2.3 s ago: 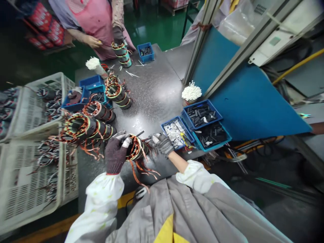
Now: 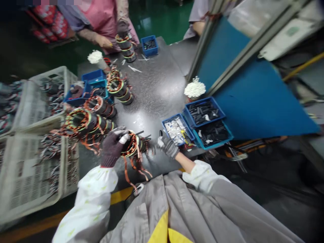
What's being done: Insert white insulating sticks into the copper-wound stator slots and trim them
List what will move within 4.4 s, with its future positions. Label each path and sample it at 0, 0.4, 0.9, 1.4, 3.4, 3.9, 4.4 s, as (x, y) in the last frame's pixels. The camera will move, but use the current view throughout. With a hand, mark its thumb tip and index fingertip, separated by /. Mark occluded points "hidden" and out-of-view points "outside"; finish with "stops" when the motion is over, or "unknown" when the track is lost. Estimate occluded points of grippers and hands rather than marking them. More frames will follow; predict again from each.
copper-wound stator: (130, 144) (128, 142) (128, 144) (127, 145) (111, 148) (100, 160) (96, 162)
black and green marker pen: (161, 137) (161, 140) (161, 140) (153, 137) (144, 149) hidden hidden
left hand: (127, 136)/(126, 132) (127, 133)/(125, 130) (127, 136)/(126, 132) (127, 136)/(126, 133) (133, 154)/(129, 149) (117, 159)/(114, 155) (119, 145)/(117, 139)
right hand: (155, 142)/(156, 142) (204, 136)/(206, 136) (164, 143)/(161, 141) (152, 140)/(151, 140) (137, 114)/(135, 119) (129, 156)/(136, 152) (128, 156)/(134, 153)

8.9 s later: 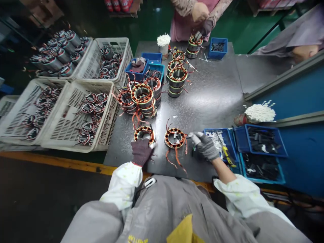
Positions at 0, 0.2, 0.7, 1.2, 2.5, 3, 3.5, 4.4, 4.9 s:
copper-wound stator: (175, 138) (175, 138) (176, 138) (177, 138) (144, 136) (144, 136) hidden hidden hidden
copper-wound stator: hidden hidden hidden hidden (176, 140) (175, 138) (140, 136) (137, 131) (137, 131)
left hand: (154, 144)/(150, 141) (155, 143)/(153, 137) (174, 139)/(172, 135) (177, 133)/(178, 131) (176, 135)/(174, 133) (181, 148)/(178, 144) (149, 146)/(145, 139) (174, 142)/(175, 142) unknown
right hand: (191, 137)/(189, 137) (180, 144)/(179, 140) (176, 144)/(179, 142) (193, 133)/(187, 137) unknown

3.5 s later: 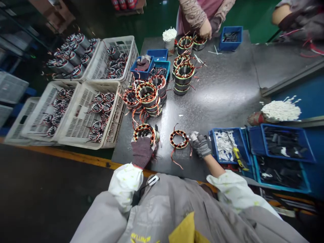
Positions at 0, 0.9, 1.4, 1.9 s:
left hand: (153, 145)/(149, 138) (179, 141)/(180, 140) unknown
right hand: (192, 132)/(188, 133) (185, 145)/(183, 140) (183, 139)/(182, 142) (193, 135)/(194, 138)

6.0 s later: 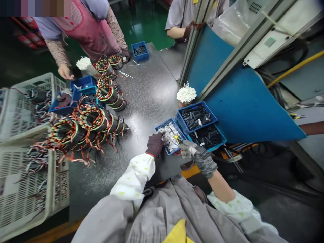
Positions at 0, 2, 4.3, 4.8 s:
left hand: (164, 138)/(164, 134) (128, 161)/(127, 155) unknown

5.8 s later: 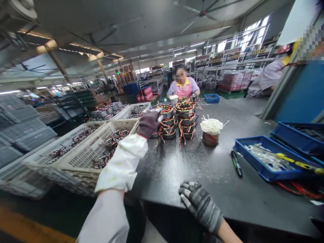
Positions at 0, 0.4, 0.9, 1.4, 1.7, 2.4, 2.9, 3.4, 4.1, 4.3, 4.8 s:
copper-wound stator: (166, 110) (164, 108) (183, 172) (189, 174) (188, 175) (188, 174) (188, 174) (187, 173) (187, 173) (188, 171) (186, 167)
brown cup of white insulating sticks: (211, 131) (211, 131) (211, 131) (211, 131) (211, 131) (211, 131) (211, 131) (211, 131) (211, 131) (213, 128) (217, 142)
left hand: (163, 118)/(162, 112) (169, 109)/(165, 110) (192, 182)/(190, 178) (185, 191)/(195, 185) (176, 162)/(181, 158) (171, 138)/(167, 137) (183, 180)/(185, 164) (193, 212)/(199, 208) (188, 184)/(193, 179) (191, 184)/(195, 178) (190, 178)/(193, 173)
right hand: (186, 196)/(179, 190) (190, 187)/(184, 183) (193, 185)/(193, 170) (222, 167)/(222, 161) (187, 185)/(184, 175) (186, 188)/(183, 182) (190, 186)/(191, 180) (189, 187)/(190, 184) (209, 147)/(210, 145) (210, 136)/(214, 134) (214, 154)/(215, 156)

